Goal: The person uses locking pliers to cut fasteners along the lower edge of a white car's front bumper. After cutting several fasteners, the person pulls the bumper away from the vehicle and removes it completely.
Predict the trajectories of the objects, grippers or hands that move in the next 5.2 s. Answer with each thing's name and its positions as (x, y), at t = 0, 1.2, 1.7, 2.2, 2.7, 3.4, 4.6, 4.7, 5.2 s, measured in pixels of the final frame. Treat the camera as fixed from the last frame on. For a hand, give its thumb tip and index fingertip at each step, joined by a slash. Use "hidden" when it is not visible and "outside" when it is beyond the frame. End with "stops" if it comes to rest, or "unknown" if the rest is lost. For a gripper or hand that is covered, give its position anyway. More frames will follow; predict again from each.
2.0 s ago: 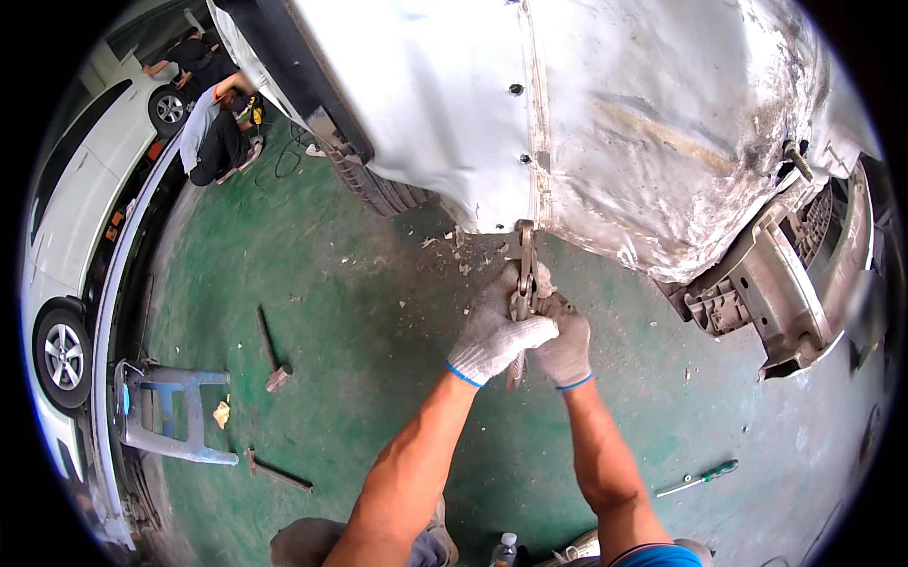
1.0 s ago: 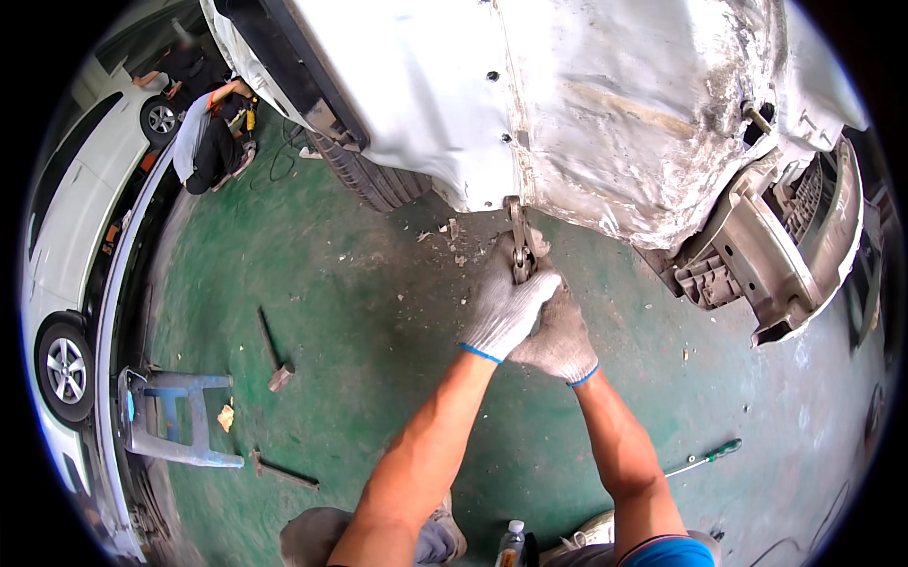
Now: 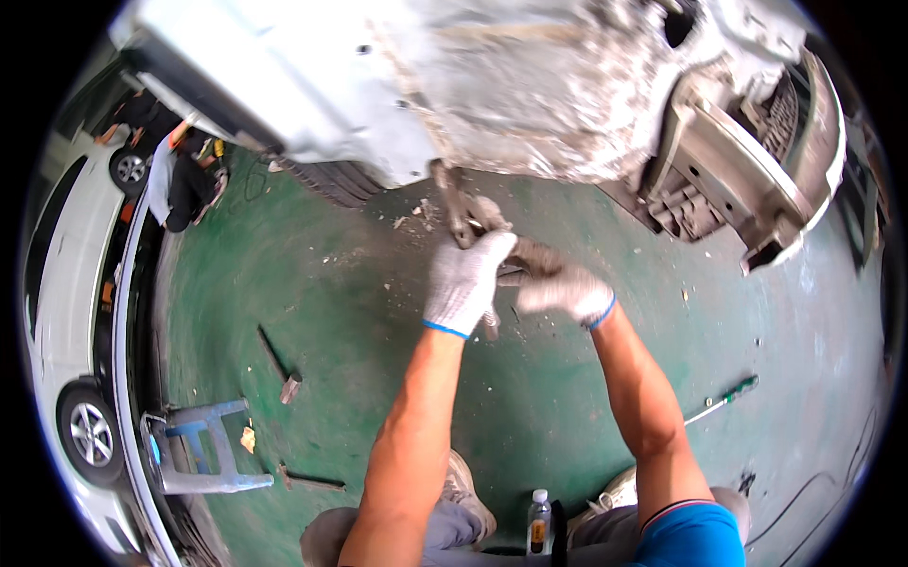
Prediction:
metal locking pliers: (463, 230) (443, 242) (452, 239) (469, 231) (490, 229) stops
left hand: (501, 234)/(490, 217) (495, 249)/(486, 220) (497, 245)/(492, 217) (503, 236)/(487, 216) (450, 223)/(459, 189) (364, 177)/(412, 144) (363, 175)/(405, 140) stops
right hand: (504, 293)/(489, 247) (485, 283)/(480, 269) (487, 282)/(501, 275) (490, 339)/(491, 236) (476, 307)/(501, 222) (473, 307)/(499, 225) (481, 307)/(495, 212) (483, 299)/(504, 205) (487, 302)/(508, 205)

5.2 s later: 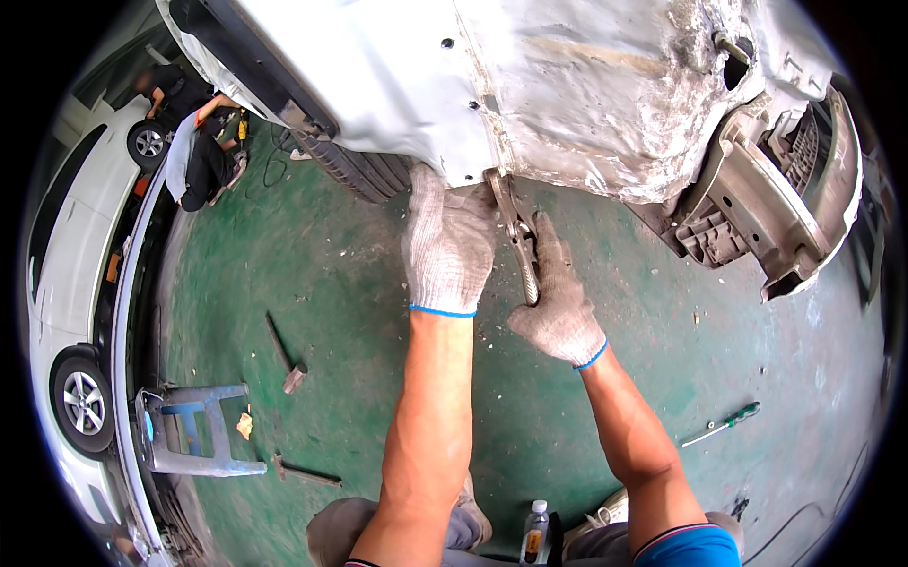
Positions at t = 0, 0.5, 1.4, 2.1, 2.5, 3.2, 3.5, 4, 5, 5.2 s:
left hand: (410, 169)/(453, 137) (407, 171)/(447, 143) (536, 227)/(526, 210) (537, 206)/(532, 209) (532, 204)/(525, 205) (535, 202)/(530, 207) (549, 210)/(531, 202) (407, 197)/(449, 183) (431, 172)/(447, 169) (424, 165)/(348, 173)
right hand: (518, 308)/(547, 215) (514, 298)/(533, 218) (498, 277)/(530, 240) (504, 280)/(524, 247) (501, 277)/(518, 234) (501, 277)/(513, 233) (500, 281)/(511, 235) (571, 262)/(564, 239) (542, 188)/(538, 165) (509, 168)/(518, 140)

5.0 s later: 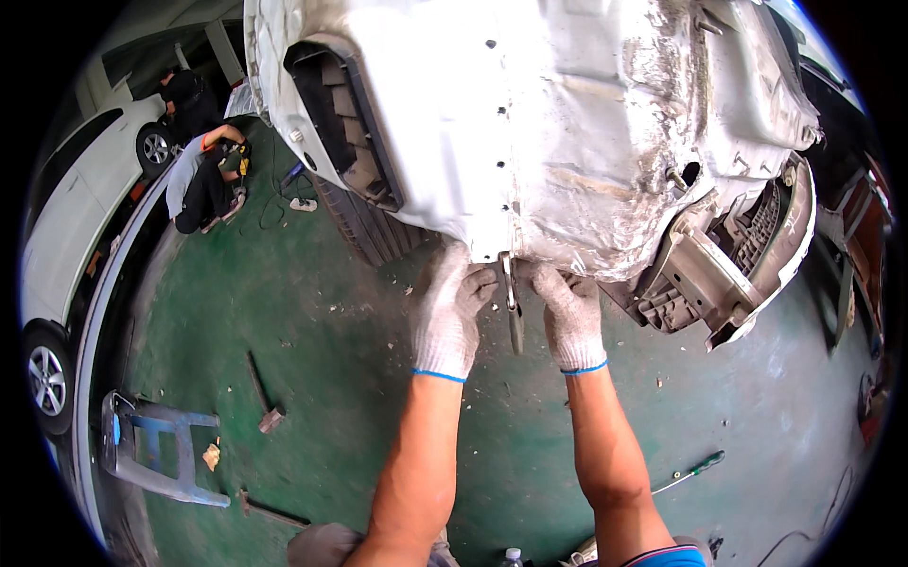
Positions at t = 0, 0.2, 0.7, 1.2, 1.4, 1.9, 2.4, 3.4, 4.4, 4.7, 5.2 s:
left hand: (453, 248)/(461, 246) (456, 242)/(388, 236) (421, 157)/(363, 144) (416, 196)/(376, 169) (360, 200)/(348, 192) (478, 358)/(467, 360) (295, 525)/(309, 534) (248, 52)/(250, 95) (286, 93)/(311, 99) (279, 85)/(303, 90) (285, 106)/(305, 106)
right hand: (537, 268)/(534, 250) (514, 251)/(520, 229) (491, 239)/(505, 222) (517, 248)/(527, 230) (526, 248)/(530, 239) (543, 275)/(537, 291) outside unknown

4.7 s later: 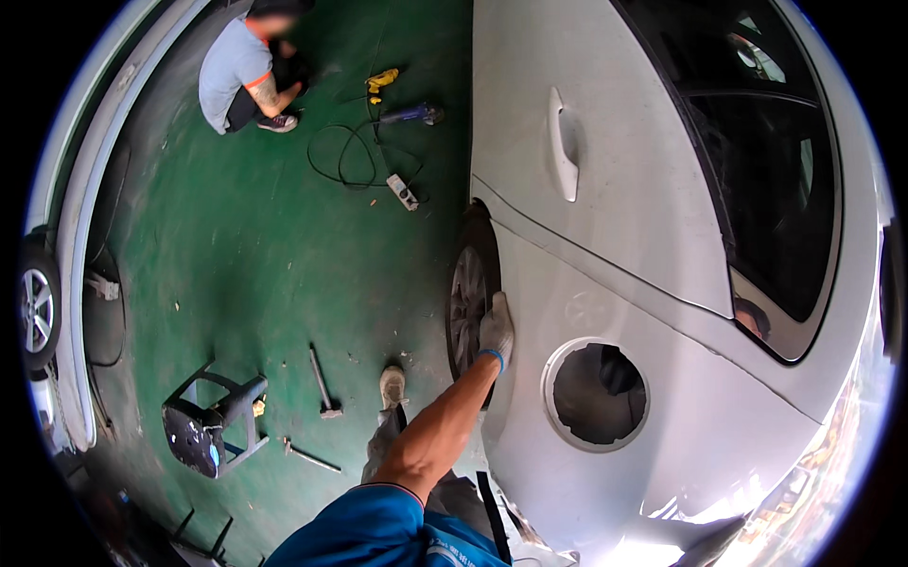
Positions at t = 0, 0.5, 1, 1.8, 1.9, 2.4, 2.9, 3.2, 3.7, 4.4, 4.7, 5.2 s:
left hand: (501, 292)/(516, 309) (485, 282)/(501, 285) (653, 346)/(641, 289) (777, 454)/(774, 438) (780, 453)/(778, 441) (748, 485)/(748, 473) (759, 479)/(769, 448) (758, 481)/(766, 451) (750, 487)/(757, 465) stops
right hand: (739, 512)/(740, 509) (730, 521)/(716, 515) (729, 512)/(726, 505) (724, 538)/(732, 524) (718, 548)/(727, 537) (721, 517)/(715, 502) (736, 505)/(711, 495) (737, 500)/(712, 493) (737, 534)/(729, 520) (661, 556)/(657, 543) (657, 550)/(642, 541) (656, 550)/(642, 541)

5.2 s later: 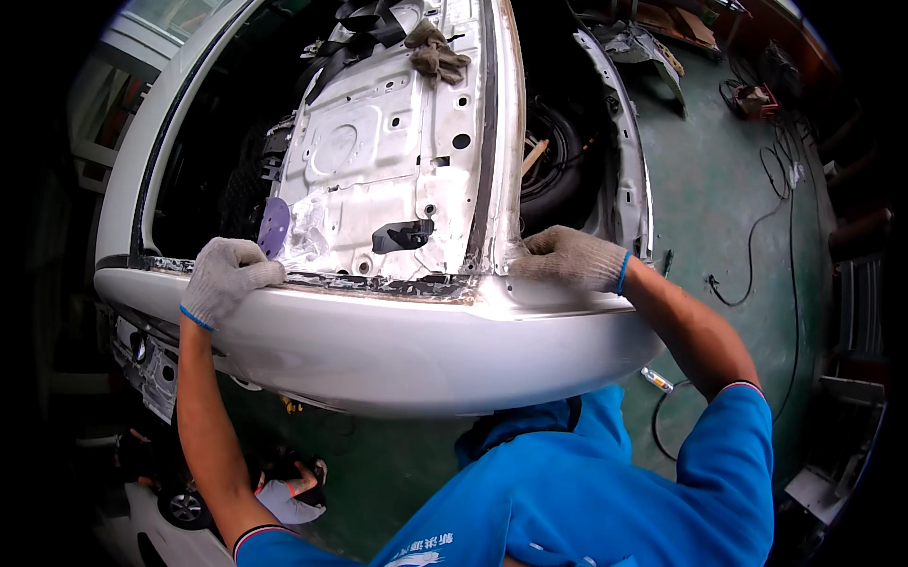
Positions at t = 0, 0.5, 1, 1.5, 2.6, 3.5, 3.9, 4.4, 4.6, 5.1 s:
left hand: (277, 275)/(264, 275) (281, 268)/(263, 275) (289, 255)/(269, 263) (277, 229)/(256, 214) (521, 311)/(491, 267) (516, 313)/(497, 276) (500, 315)/(495, 289) (502, 308)/(500, 284) (498, 307)/(484, 276) (488, 296)/(466, 275)
right hand: (514, 271)/(520, 277) (533, 274)/(529, 265) (551, 239)/(550, 244) (615, 230)/(617, 214) (630, 278)/(619, 257) (625, 282)/(605, 274) (628, 284)/(606, 273) (628, 282)/(607, 274) (628, 282)/(608, 273) (635, 294)/(611, 256)

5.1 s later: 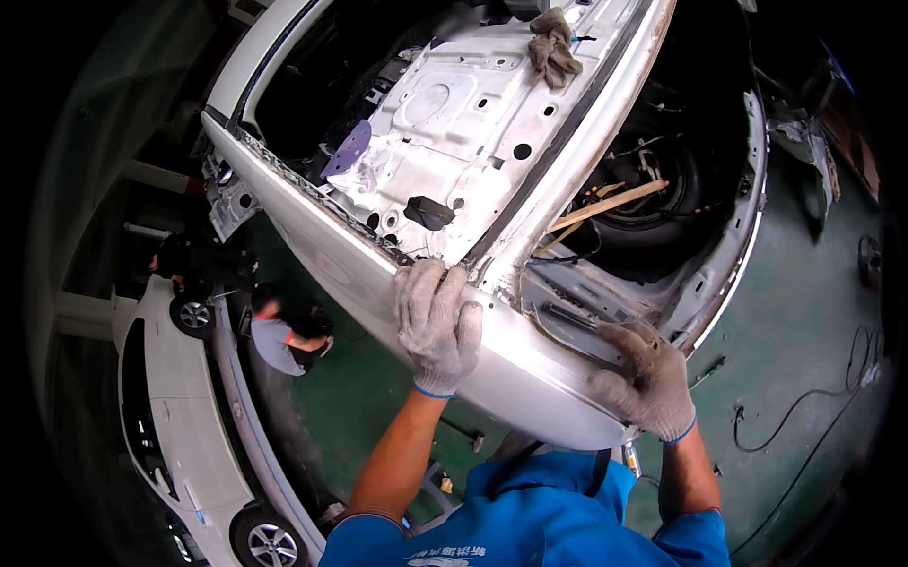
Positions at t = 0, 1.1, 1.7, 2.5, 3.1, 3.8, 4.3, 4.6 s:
left hand: (468, 301)/(458, 273) (519, 158)/(522, 121) (546, 188)/(556, 173) (476, 327)/(475, 310) (475, 338)/(474, 319) stops
right hand: (585, 387)/(605, 336) (539, 460)/(559, 426) (543, 455)/(552, 432) (539, 350)/(571, 320) (506, 253)/(527, 256) (507, 252)/(528, 255) (535, 244)/(536, 253) (534, 247)/(539, 253)

